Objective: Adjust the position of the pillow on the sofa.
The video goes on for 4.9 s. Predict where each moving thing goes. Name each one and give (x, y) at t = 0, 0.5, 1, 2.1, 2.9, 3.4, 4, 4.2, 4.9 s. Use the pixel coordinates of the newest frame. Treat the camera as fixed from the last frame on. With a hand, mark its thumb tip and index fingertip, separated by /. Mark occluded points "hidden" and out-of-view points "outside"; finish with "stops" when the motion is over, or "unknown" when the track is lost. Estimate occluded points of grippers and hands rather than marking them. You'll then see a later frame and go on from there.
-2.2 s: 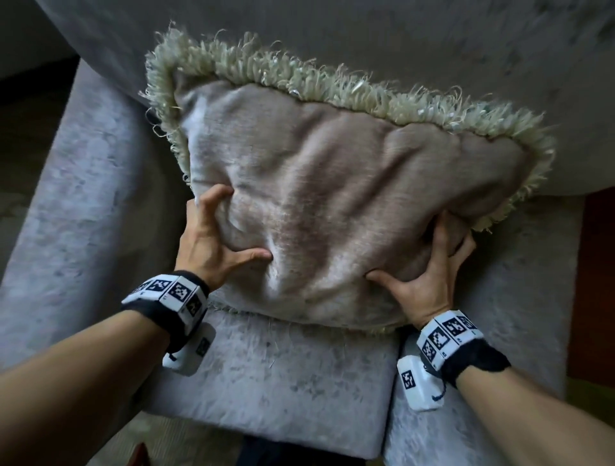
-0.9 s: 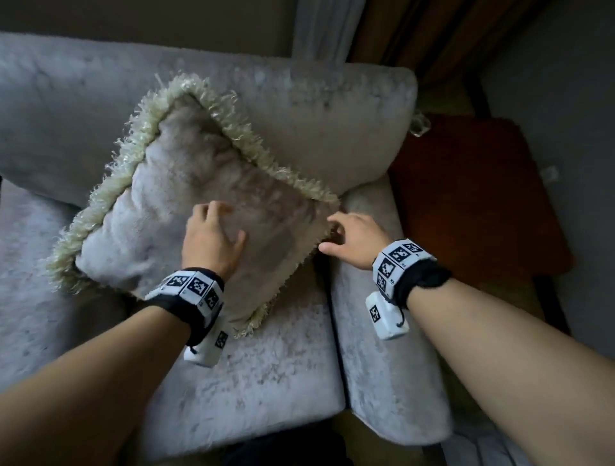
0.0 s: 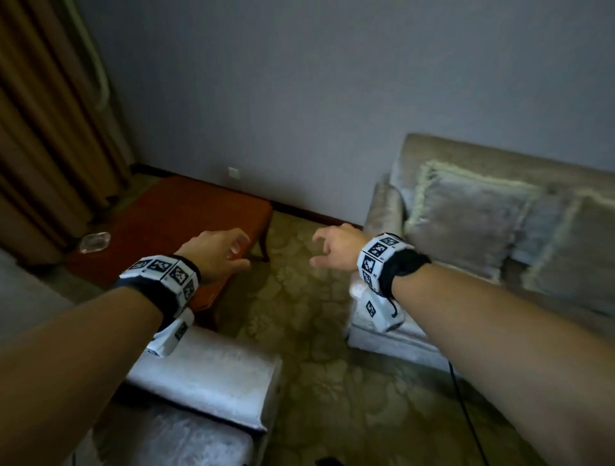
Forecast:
fringed beige velvet pillow: (466, 221) (466, 221) (466, 221) (466, 221) (464, 205) (464, 204) (471, 190) (464, 189) (471, 186)
left hand: (249, 262)/(247, 244) (425, 248)/(426, 230) (481, 231)/(484, 221) (499, 213)/(495, 202) (444, 215)/(436, 195) (450, 212)/(435, 194) (450, 214)/(428, 199) (447, 217)/(424, 207) (452, 217)/(433, 212)
right hand: (306, 262)/(312, 241) (486, 276)/(493, 262) (529, 269)/(541, 262) (554, 232)/(551, 229) (485, 226)/(497, 210) (482, 227)/(498, 213) (493, 198)/(502, 181) (484, 191)/(489, 174) (513, 201)/(516, 200)

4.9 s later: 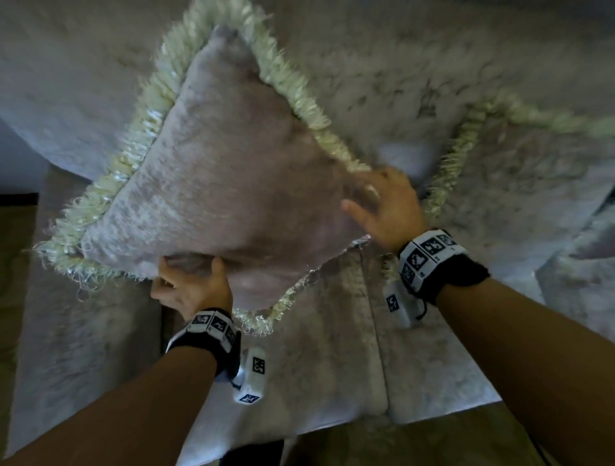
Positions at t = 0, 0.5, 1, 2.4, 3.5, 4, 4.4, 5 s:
fringed beige velvet pillow: (223, 181) (610, 222) stops
fringed beige velvet pillow: (524, 192) (524, 192) (524, 192) (524, 192) (509, 186) (509, 187) (543, 186) (514, 179)
left hand: (218, 261)/(169, 259) (579, 331)/(542, 295) outside outside (483, 211)/(459, 171) (492, 212)/(467, 174) (515, 230)/(486, 210) (498, 240)/(464, 237)
right hand: (338, 203)/(351, 178) outside outside outside (554, 222)/(584, 181) (560, 223)/(588, 177) outside (599, 178)/(608, 122)

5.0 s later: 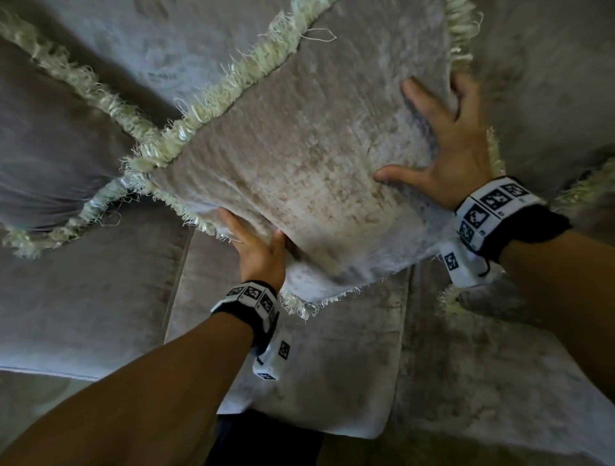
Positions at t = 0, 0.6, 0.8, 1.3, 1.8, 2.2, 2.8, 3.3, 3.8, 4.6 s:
fringed beige velvet pillow: (332, 159) (330, 139) (365, 147) stops
fringed beige velvet pillow: (581, 221) (581, 221) (581, 221) (581, 221) (581, 221) (581, 221) (581, 221) (581, 221) (581, 221) (594, 237)
left hand: (278, 230)/(223, 210) (348, 221)/(319, 195) (457, 237)/(442, 204) outside unknown
right hand: (379, 169)/(412, 83) (459, 214)/(478, 178) (562, 286)/(580, 249) outside unknown

